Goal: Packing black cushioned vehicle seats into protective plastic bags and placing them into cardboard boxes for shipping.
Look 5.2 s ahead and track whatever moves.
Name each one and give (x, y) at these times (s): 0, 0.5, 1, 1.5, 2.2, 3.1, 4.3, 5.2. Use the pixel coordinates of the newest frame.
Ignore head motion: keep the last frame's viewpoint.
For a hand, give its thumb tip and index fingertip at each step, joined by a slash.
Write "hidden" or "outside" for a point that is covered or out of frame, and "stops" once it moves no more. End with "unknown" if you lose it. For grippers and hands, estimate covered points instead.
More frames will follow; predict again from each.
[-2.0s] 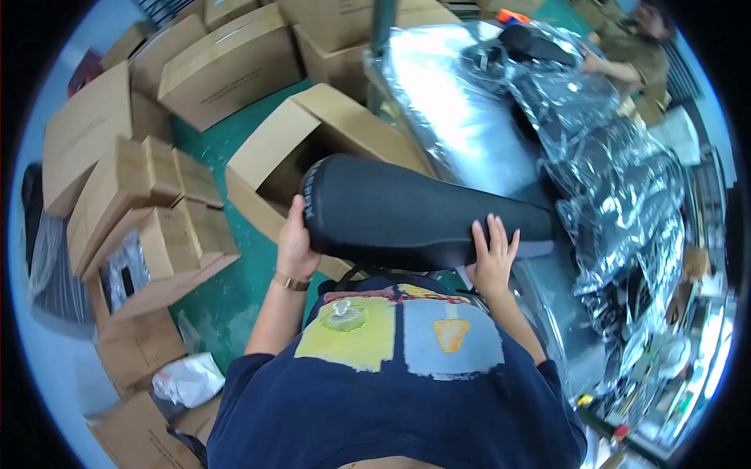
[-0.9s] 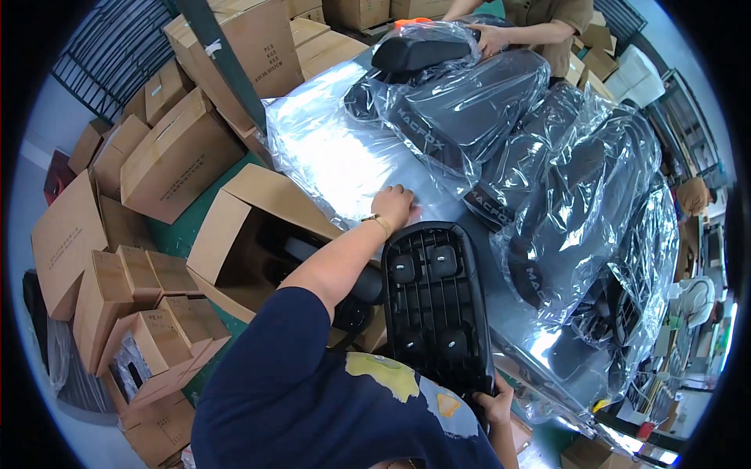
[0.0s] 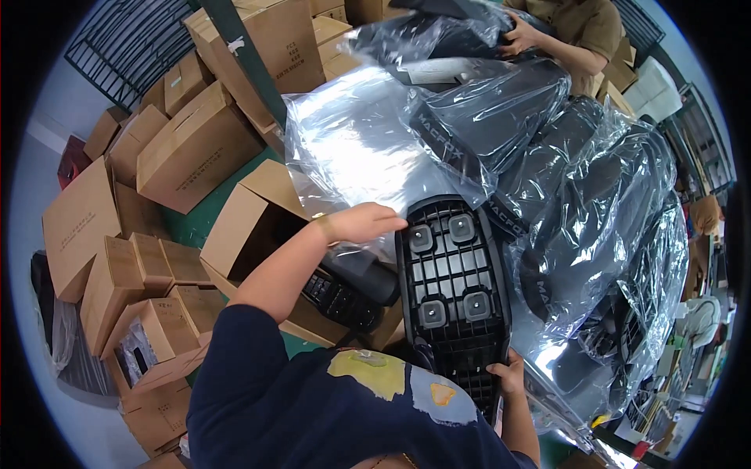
black cushioned seat: (455, 303) (414, 266) (422, 227) (416, 225) (382, 220) (382, 220) (382, 220) (355, 244)
clear plastic bag: (346, 164) (214, 191) (251, 256) (245, 283) (259, 304) (291, 271) (266, 110) (318, 151)
left hand: (401, 225)/(391, 232) (134, 275)/(133, 263) (183, 291)/(190, 283) (197, 291)/(198, 291) (295, 312)/(284, 317) (292, 334)/(297, 347) (297, 168)/(304, 170) (320, 190)/(320, 187)
right hand: (490, 369)/(490, 348) (461, 310)/(459, 286) (460, 231)/(460, 229) (463, 233)/(479, 206) (295, 295)/(272, 282) (295, 256)/(295, 254) (342, 100)/(347, 93) (378, 144)/(390, 140)

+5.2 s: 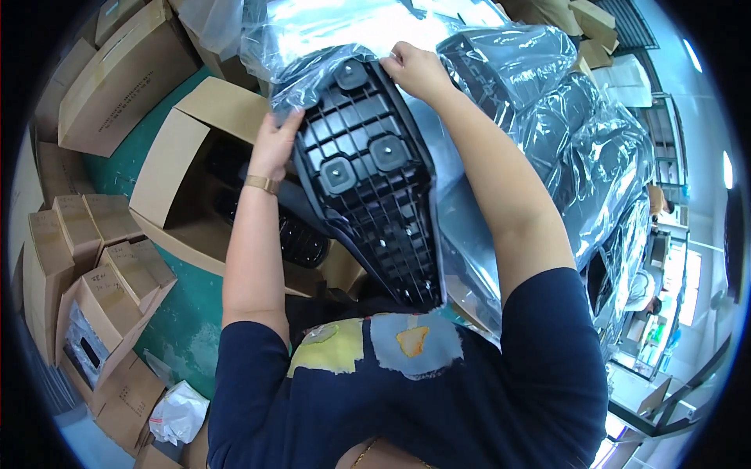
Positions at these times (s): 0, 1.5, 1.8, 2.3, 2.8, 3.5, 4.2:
black cushioned seat: (370, 182) (413, 206) (537, 243) (567, 175) hidden (628, 335) (631, 259)
clear plastic bag: (311, 59) (391, 92) (522, 208) (544, 150) (521, 86) (609, 267) (635, 266)
left hand: (301, 108)/(295, 105) (412, 215)/(437, 197) (451, 351)/(487, 337) (466, 253)/(599, 268) (278, 129)/(235, 0) (645, 187)/(636, 177) (499, 161)/(499, 157)
right hand: (383, 62)/(394, 60) (407, 285)/(414, 251) (425, 298)/(431, 258) (503, 335)/(522, 301) (559, 331)/(572, 286) (527, 385)/(539, 338) (610, 330)/(612, 315)

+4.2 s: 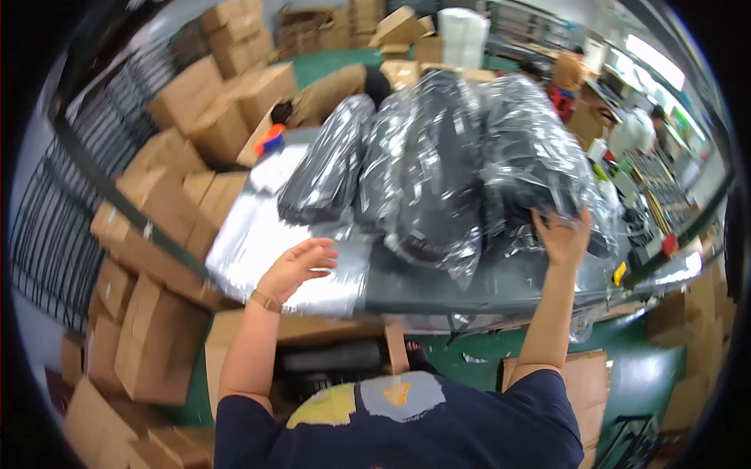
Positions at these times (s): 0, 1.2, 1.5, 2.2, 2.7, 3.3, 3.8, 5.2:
black cushioned seat: (534, 147) hidden hidden hidden hidden hidden hidden (494, 148)
clear plastic bag: (534, 147) hidden hidden hidden hidden hidden hidden (494, 148)
black cushioned seat: hidden (318, 388) (313, 388) (308, 384) (238, 366) (228, 407) (262, 408) (290, 375)
left hand: (320, 249)/(330, 243) (395, 429)/(372, 431) (390, 432)/(368, 432) (388, 427)/(365, 429) (370, 427)/(375, 429) (239, 434)/(238, 402) (233, 424)/(235, 404) (266, 378)/(277, 369)
right hand: (587, 208)/(572, 197) (359, 366)/(361, 363) (337, 373)/(331, 369) (339, 373)/(333, 363) (289, 348)/(278, 335) (298, 308)/(278, 289) (342, 304)/(320, 301) (448, 310)/(449, 292)

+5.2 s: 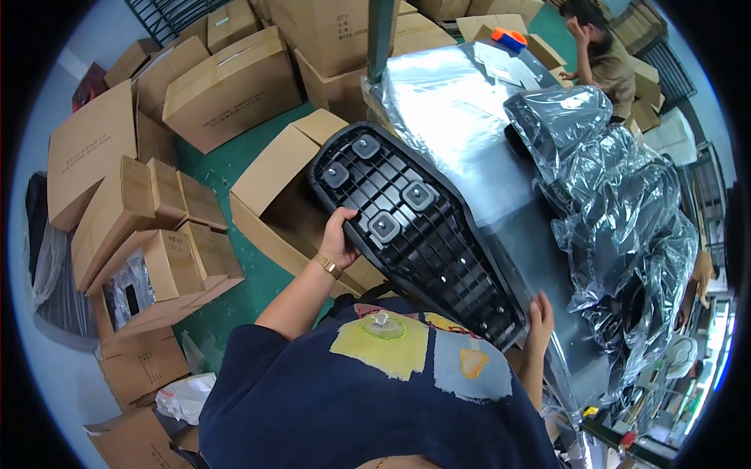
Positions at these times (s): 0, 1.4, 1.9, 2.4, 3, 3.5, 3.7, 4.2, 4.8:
black cushioned seat: (417, 240) (472, 304) (477, 295) (484, 262) (498, 246) (484, 242) (480, 227) (492, 204) (488, 205)
clear plastic bag: (452, 129) (466, 131) (463, 132) (456, 116) (446, 138) (280, 134) (231, 168) (313, 193) (362, 197)
left hand: (353, 211)/(370, 212) (482, 180)/(478, 176) (475, 168)/(472, 167) (464, 174)/(461, 176) (420, 190)/(418, 190) (154, 211)/(158, 200) (141, 255)/(144, 236) (290, 208)/(299, 213) (366, 196)/(366, 199)
right hand: (533, 306)/(540, 294) (519, 320)/(512, 309) (525, 312)/(519, 299) (527, 272)/(511, 272) (537, 249)/(520, 246) (524, 225)/(515, 236) (517, 206)/(514, 214) (521, 186)/(522, 188) (524, 180)/(534, 159)

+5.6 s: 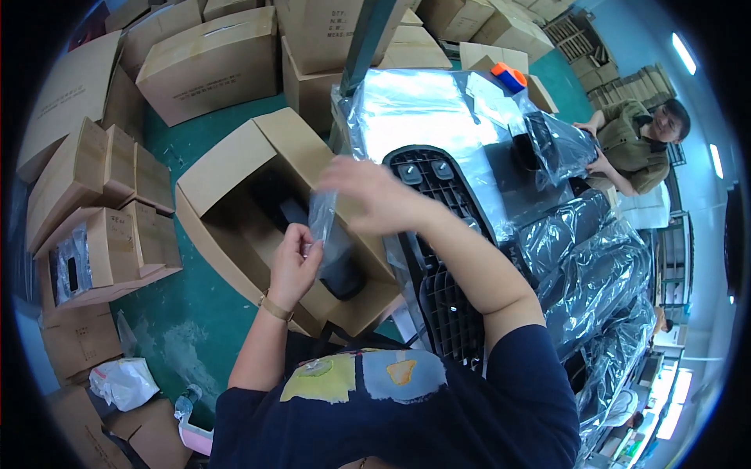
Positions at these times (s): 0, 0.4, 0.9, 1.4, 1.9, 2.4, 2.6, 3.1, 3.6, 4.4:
black cushioned seat: (446, 258) (446, 258) (446, 258) (446, 258) (443, 228) (436, 222) (431, 226) (427, 237) (489, 294) (610, 366)
clear plastic bag: (323, 223) (360, 206) (330, 96) (364, 122) (379, 125) (409, 132) (418, 136) (449, 181) (501, 266) (593, 361)
left hand: (316, 244)/(307, 243) (330, 242)/(320, 242) (211, 128)/(224, 119) (379, 171)/(377, 170) (390, 162)/(386, 144) (394, 168)/(397, 162) (384, 179)/(380, 179) (388, 247)/(397, 230) (451, 330)/(464, 330) (493, 455)/outside
right hand: (358, 211)/(330, 188) (386, 156)/(390, 153) (415, 53)/(418, 58) (444, 153)/(451, 159) (460, 129)/(466, 133) (489, 161)/(485, 161) (479, 201)/(477, 192) (393, 345)/(391, 336) (411, 322)/(404, 311) (499, 426)/(514, 413)

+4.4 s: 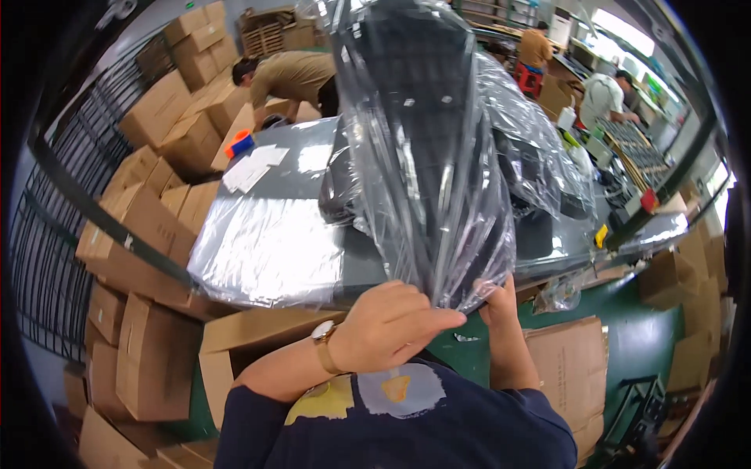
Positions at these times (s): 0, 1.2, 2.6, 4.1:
black cushioned seat: (422, 147) (288, 257) (296, 160) (296, 160)
clear plastic bag: (425, 164) (284, 246) (298, 154) (298, 154)
plastic-wrapped black seat: (400, 152) (400, 152) (407, 158) (369, 145)
left hand: (431, 324)/(457, 316) (294, 308)/(307, 300) (393, 202)/(378, 209) (258, 357)/(260, 357)
right hand: (474, 283)/(477, 259) (341, 302)/(334, 299) (448, 218)/(451, 211) (310, 189)/(307, 192)

